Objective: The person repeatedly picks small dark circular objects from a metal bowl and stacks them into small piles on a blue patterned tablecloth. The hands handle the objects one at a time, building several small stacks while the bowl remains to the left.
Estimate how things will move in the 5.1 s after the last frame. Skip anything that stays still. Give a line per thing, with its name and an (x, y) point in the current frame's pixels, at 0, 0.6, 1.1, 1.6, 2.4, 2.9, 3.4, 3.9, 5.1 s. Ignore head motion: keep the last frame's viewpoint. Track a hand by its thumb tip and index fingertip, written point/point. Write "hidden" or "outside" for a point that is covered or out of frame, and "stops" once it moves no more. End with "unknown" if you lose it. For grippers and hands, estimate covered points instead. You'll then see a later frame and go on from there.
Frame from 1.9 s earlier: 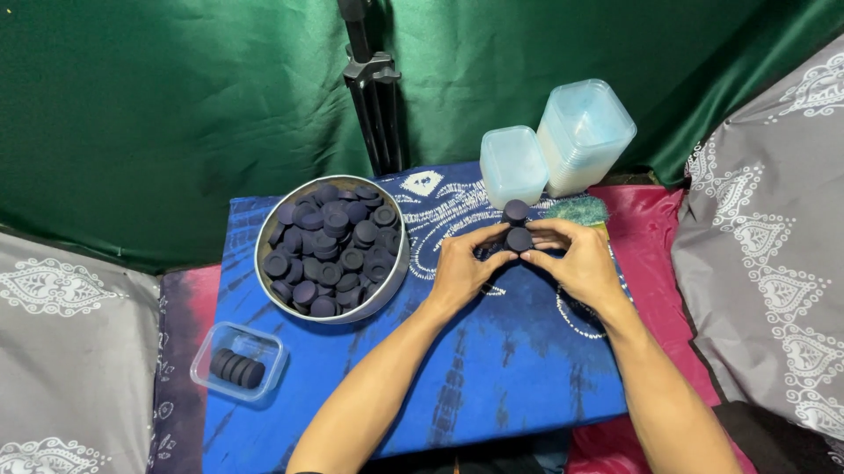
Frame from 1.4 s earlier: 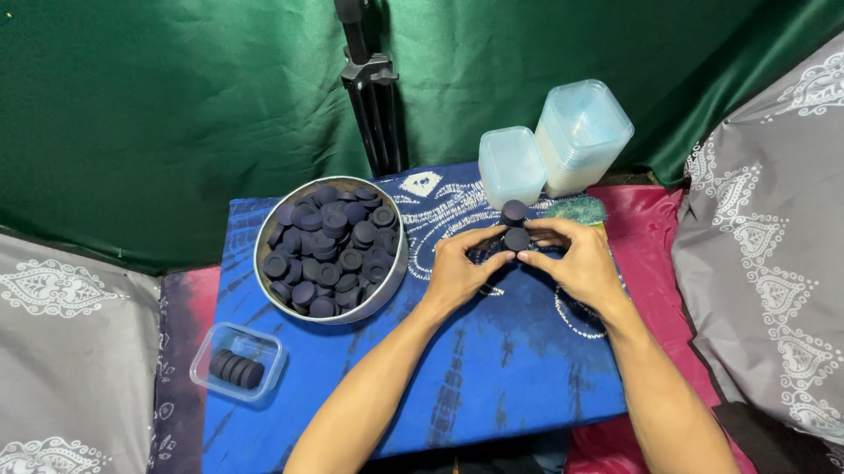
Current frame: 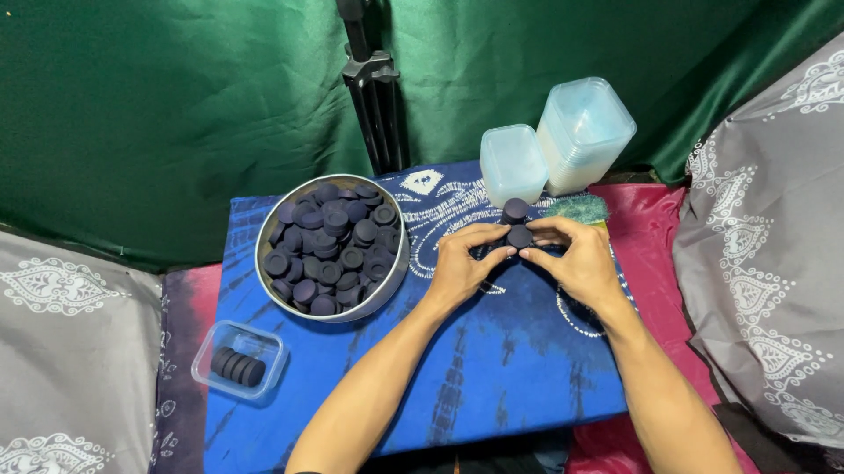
left hand: (514, 250)/(511, 227) (514, 248)/(512, 226) (512, 250)/(511, 229) (510, 255)/(509, 226) (511, 253)/(510, 226) (512, 254)/(511, 227) (509, 254)/(508, 226) (510, 254)/(509, 228) (500, 259)/(497, 218)

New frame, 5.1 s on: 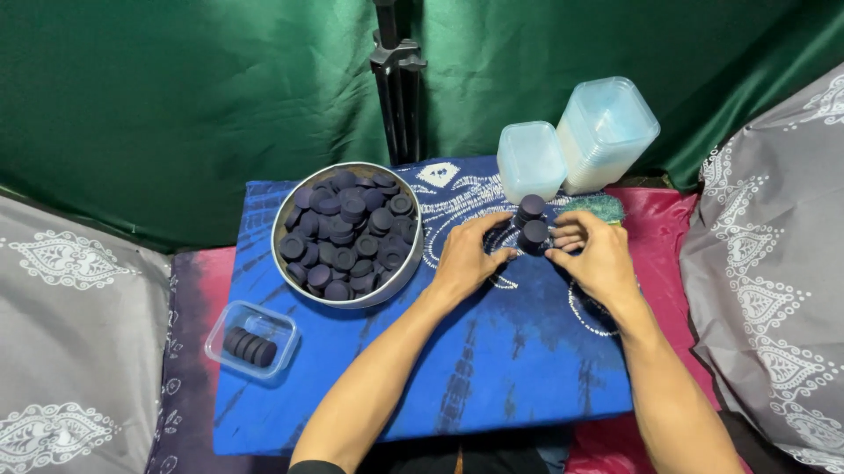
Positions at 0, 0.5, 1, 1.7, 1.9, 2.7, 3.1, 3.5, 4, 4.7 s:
dark navy disc: hidden hidden hidden hidden (386, 216) (440, 228) (515, 233) (538, 227) stops
left hand: (513, 254)/(512, 213) (409, 239)/(400, 209) (399, 248)/(396, 228) (396, 244)/(393, 218) (389, 237)/(378, 211) (442, 246)/(429, 216) (513, 248)/(506, 215) (532, 238)/(531, 212) (531, 240)/(529, 214) (534, 241)/(531, 220)
right hand: (548, 256)/(555, 221) (458, 224)/(460, 202) (410, 238)/(406, 217) (402, 232)/(398, 211) (390, 221)/(386, 201) (447, 237)/(447, 208) (523, 245)/(527, 224) (543, 236)/(546, 221) stops

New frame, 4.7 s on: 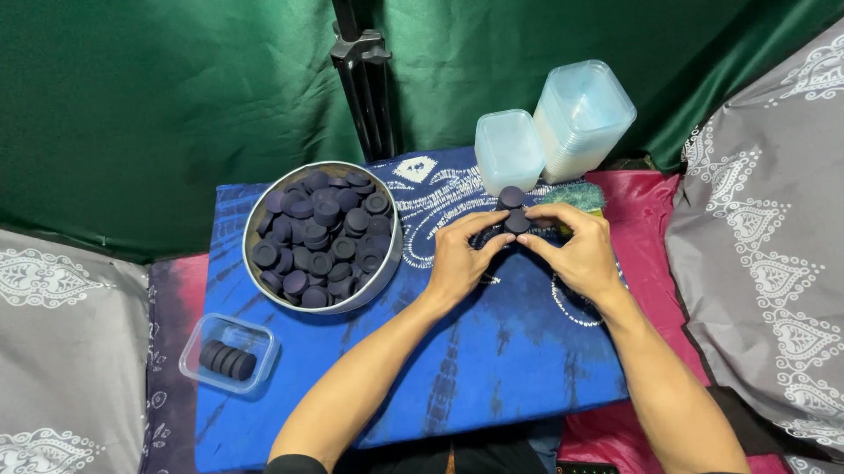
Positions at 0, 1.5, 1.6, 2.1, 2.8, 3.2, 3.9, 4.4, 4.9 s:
left hand: (513, 235)/(509, 214) (509, 241)/(505, 211) (510, 241)/(506, 211) (514, 243)/(505, 208) (512, 244)/(504, 211) (477, 243)/(469, 202) (329, 229)/(307, 203) (325, 224)/(314, 205) (327, 213)/(314, 193)
right hand: (519, 236)/(525, 215) (517, 234)/(524, 211) (517, 235)/(524, 210) (513, 237)/(524, 208) (521, 239)/(525, 208) (534, 227)/(536, 193) (336, 219)/(326, 202) (336, 220)/(330, 212) (335, 223)/(333, 187)

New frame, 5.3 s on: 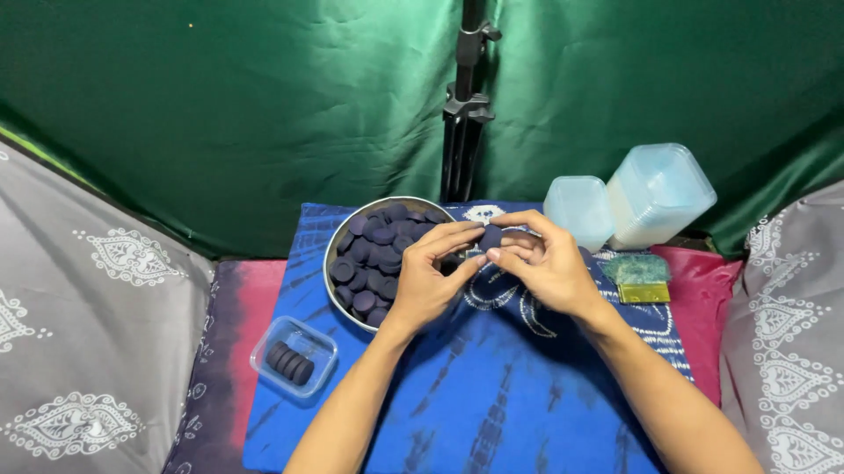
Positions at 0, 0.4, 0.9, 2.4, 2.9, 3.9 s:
dark navy disc: (491, 238) (550, 239) (574, 239) (584, 251) stops
left hand: (484, 258)/(483, 228) (548, 254)/(543, 228) (574, 252)/(565, 227) (575, 260)/(572, 239) (574, 259)/(570, 239) (569, 259)/(564, 236)
right hand: (493, 255)/(494, 220) (559, 255)/(560, 228) (580, 251)/(584, 229) (592, 266)/(593, 245) stops

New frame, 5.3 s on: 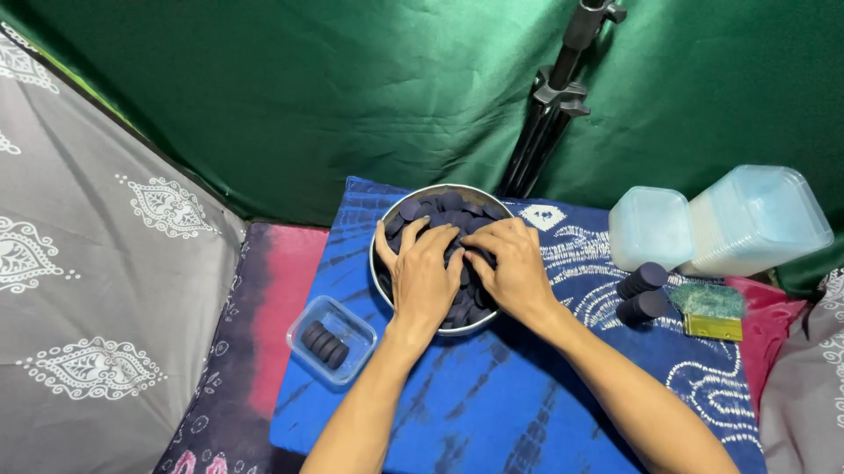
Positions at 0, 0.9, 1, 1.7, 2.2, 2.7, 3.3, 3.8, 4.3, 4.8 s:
dark navy disc: hidden hidden hidden (488, 254) (579, 277) (626, 275) (617, 285) stops
left hand: (462, 250)/(456, 230) (454, 251)/(453, 228) (456, 276)/(453, 252) (488, 279)/(491, 240) (575, 292)/(580, 266) (621, 286)/(620, 247) (611, 294)/(612, 249) (604, 295)/(607, 252) stops
right hand: (468, 253)/(463, 243) (485, 271)/(484, 242) (472, 282)/(470, 251) (491, 271)/(496, 240) (571, 289)/(580, 253) (624, 295)/(638, 263) (646, 275)/(657, 250) (699, 261)/(690, 257) (689, 265)/(688, 260) (685, 266)/(685, 261)

